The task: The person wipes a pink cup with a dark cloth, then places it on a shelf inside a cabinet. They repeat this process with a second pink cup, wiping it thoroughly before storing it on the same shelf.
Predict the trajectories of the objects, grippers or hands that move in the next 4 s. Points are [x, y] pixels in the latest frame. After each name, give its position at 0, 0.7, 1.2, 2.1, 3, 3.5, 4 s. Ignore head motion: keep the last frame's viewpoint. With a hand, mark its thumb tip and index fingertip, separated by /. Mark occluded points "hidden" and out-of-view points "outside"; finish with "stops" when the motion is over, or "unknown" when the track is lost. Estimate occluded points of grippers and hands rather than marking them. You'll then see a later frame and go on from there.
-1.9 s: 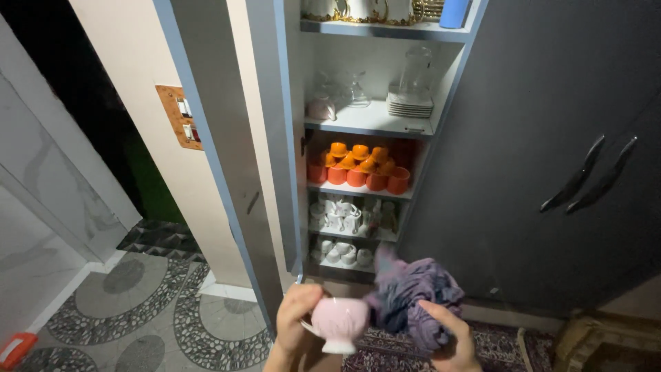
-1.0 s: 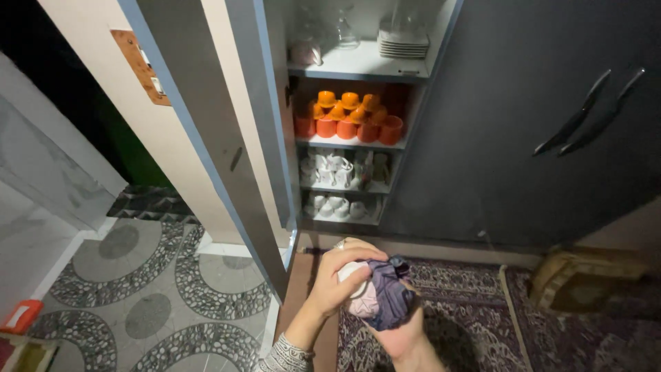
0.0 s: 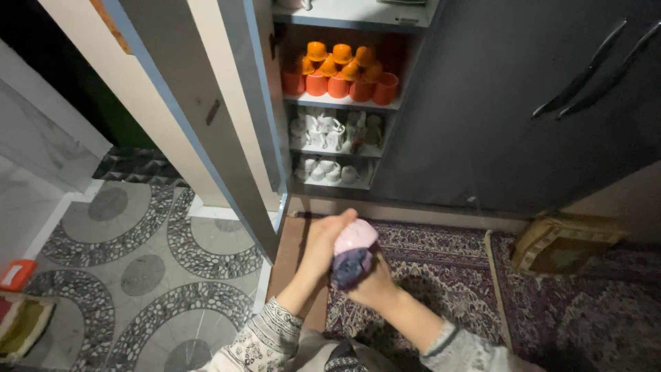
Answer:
pink teacup: [354, 238] [340, 224] [343, 244] [333, 239] [330, 245] [344, 242] [325, 227]
dark purple cloth: [352, 268] [413, 250] [364, 251] [365, 289] [359, 249] [361, 280] [335, 259]
left hand: [350, 214]/[359, 226] [327, 204]/[349, 201] [340, 231]/[343, 213] [316, 227]/[329, 206] [311, 220]/[328, 212] [338, 225]/[343, 210] [308, 205]/[315, 197]
right hand: [332, 285]/[335, 255] [424, 238]/[409, 227] [370, 236]/[369, 211] [355, 295]/[356, 257] [346, 270]/[361, 229] [357, 263]/[348, 222] [314, 259]/[319, 224]

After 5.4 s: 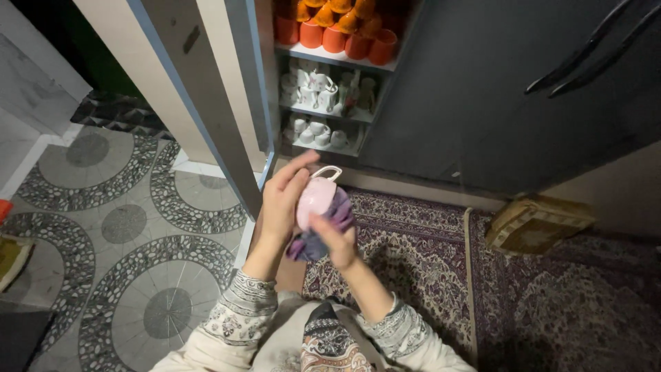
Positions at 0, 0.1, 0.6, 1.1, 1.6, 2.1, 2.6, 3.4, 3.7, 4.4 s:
pink teacup: [316, 199] [318, 210] [331, 212] [332, 201] [319, 203] [332, 227] [344, 211] [337, 238] [343, 222] [356, 211]
dark purple cloth: [326, 229] [333, 239] [336, 244] [343, 226] [325, 232] [366, 237] [356, 232] [343, 279] [359, 253] [381, 246]
left hand: [304, 173]/[317, 161] [308, 183]/[319, 165] [323, 182]/[336, 179] [324, 175]/[339, 170] [308, 175]/[323, 176] [336, 192]/[343, 211] [328, 190]/[328, 213] [315, 208]/[325, 224] [321, 214]/[330, 227] [358, 229]/[354, 232]
right hand: [316, 220]/[313, 198] [337, 204]/[316, 193] [332, 230]/[330, 203] [333, 219]/[333, 191] [303, 237]/[312, 201] [356, 219]/[343, 210] [323, 257]/[334, 219] [341, 273]/[328, 248] [345, 256]/[342, 226] [379, 217]/[358, 207]

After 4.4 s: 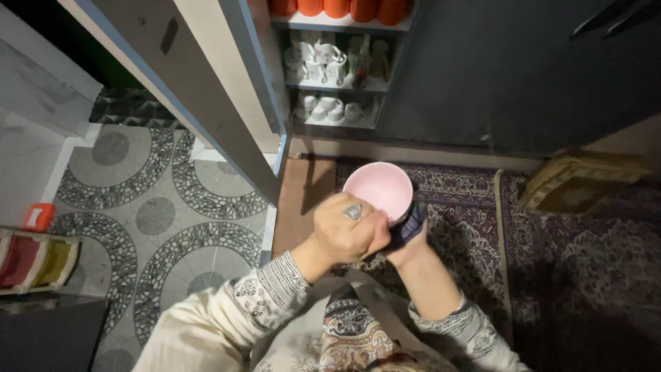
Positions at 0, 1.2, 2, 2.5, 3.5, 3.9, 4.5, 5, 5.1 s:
pink teacup: [379, 192] [341, 163] [325, 158] [330, 181] [329, 182] [332, 180] [330, 176] [338, 188] [333, 185]
dark purple cloth: [407, 224] [361, 190] [347, 186] [344, 206] [355, 214] [380, 216] [371, 206] [384, 169] [377, 160]
left hand: [383, 212]/[378, 216] [358, 171]/[347, 188] [331, 162]/[320, 181] [330, 181]/[324, 197] [301, 175]/[325, 173] [308, 182]/[312, 204] [341, 205]/[335, 203] [319, 215]/[336, 207] [317, 220]/[334, 209]
right hand: [403, 194]/[380, 185] [347, 185]/[371, 150] [324, 197]/[344, 137] [328, 222]/[351, 156] [333, 211]/[347, 200] [381, 227]/[381, 211] [359, 218]/[367, 186] [379, 180]/[374, 163] [384, 174]/[382, 159]

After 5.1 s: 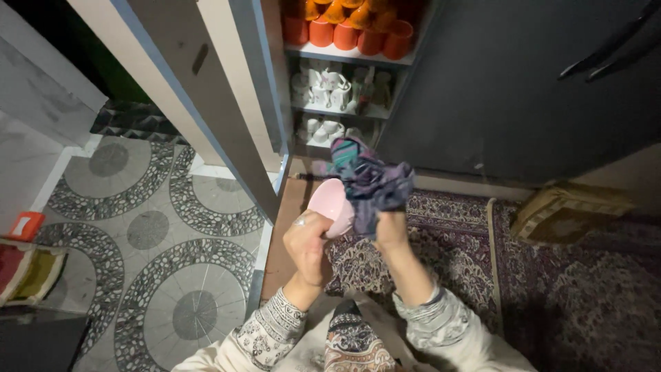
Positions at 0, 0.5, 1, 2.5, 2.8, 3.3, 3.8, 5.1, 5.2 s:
pink teacup: [332, 207] [322, 203] [315, 201] [336, 201] [337, 209] [356, 221] [348, 231] [350, 240] [354, 247]
dark purple cloth: [373, 183] [363, 181] [317, 160] [360, 216] [361, 224] [378, 236] [346, 270] [393, 253] [400, 255]
left hand: [316, 240]/[332, 230] [298, 220]/[324, 222] [288, 202]/[298, 218] [327, 173]/[341, 171] [330, 186]/[346, 183] [346, 193]/[358, 174] [342, 204]/[365, 194] [332, 198]/[354, 203] [338, 203]/[358, 218]
right hand: [379, 196]/[378, 182] [357, 195]/[356, 184] [333, 160]/[319, 169] [331, 220]/[331, 202] [363, 202]/[339, 194] [371, 220]/[349, 202] [323, 260]/[332, 226] [366, 267]/[357, 231] [379, 266]/[360, 234]

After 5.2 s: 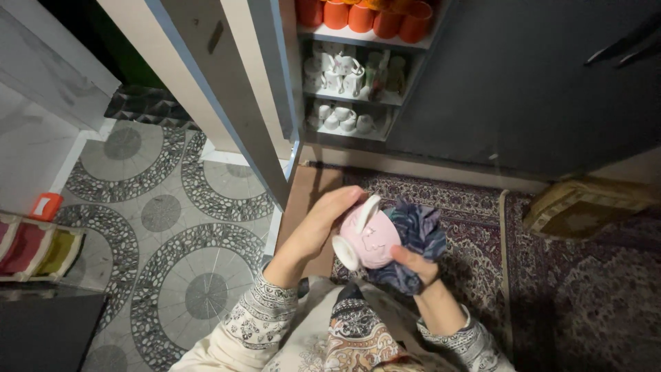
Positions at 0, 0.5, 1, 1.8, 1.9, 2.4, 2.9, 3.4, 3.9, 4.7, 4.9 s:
pink teacup: [367, 235] [367, 225] [371, 216] [379, 199] [384, 196] [384, 203] [359, 183] [361, 195] [368, 206] [325, 211] [326, 213]
dark purple cloth: [413, 243] [424, 233] [370, 225] [411, 211] [418, 202] [413, 235] [389, 183] [381, 186] [378, 195] [359, 217] [356, 232]
left hand: [352, 190]/[371, 205] [360, 196]/[361, 216] [341, 183]/[340, 206] [384, 234]/[371, 224] [381, 224]/[373, 213] [390, 225]/[383, 230] [358, 192]/[361, 203] [358, 199]/[357, 212] [355, 192]/[349, 210] [323, 171]/[333, 175] [326, 170]/[325, 185]
right hand: [392, 254]/[373, 222] [411, 243]/[411, 209] [368, 246]/[379, 212] [420, 201]/[386, 189] [422, 199]/[391, 188] [429, 197]/[392, 187] [391, 186]/[389, 169] [384, 169]/[378, 180] [387, 174]/[371, 185] [373, 210]/[374, 188] [370, 229]/[361, 206]

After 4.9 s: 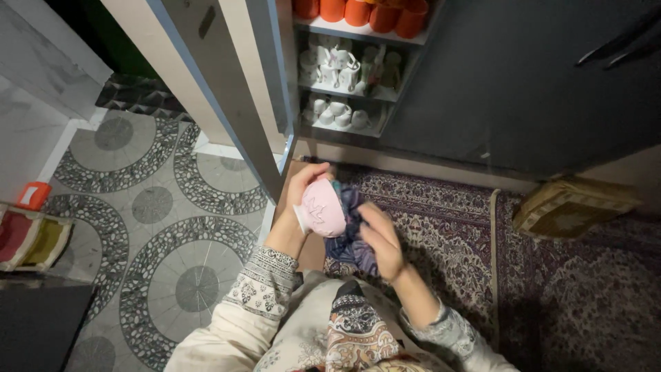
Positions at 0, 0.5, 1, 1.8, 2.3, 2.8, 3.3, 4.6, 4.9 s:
pink teacup: [321, 208] [350, 210] [347, 199] [339, 190] [334, 193] [327, 189] [339, 175] [352, 202] [340, 176]
dark purple cloth: [350, 227] [349, 253] [347, 231] [335, 222] [338, 221] [343, 223] [342, 213] [379, 226] [385, 193]
left hand: [322, 165]/[320, 180] [333, 164]/[351, 158] [343, 169]/[359, 173] [332, 163]/[345, 164] [323, 164]/[342, 167] [324, 160]/[346, 162] [320, 156]/[333, 154] [331, 170]/[345, 179] [319, 162]/[330, 188]
right hand: [365, 225]/[356, 202] [339, 242]/[349, 218] [345, 242]/[356, 207] [323, 217]/[338, 187] [323, 221]/[331, 185] [333, 229]/[325, 189] [341, 182]/[331, 177] [388, 200]/[361, 187] [365, 205]/[385, 186]

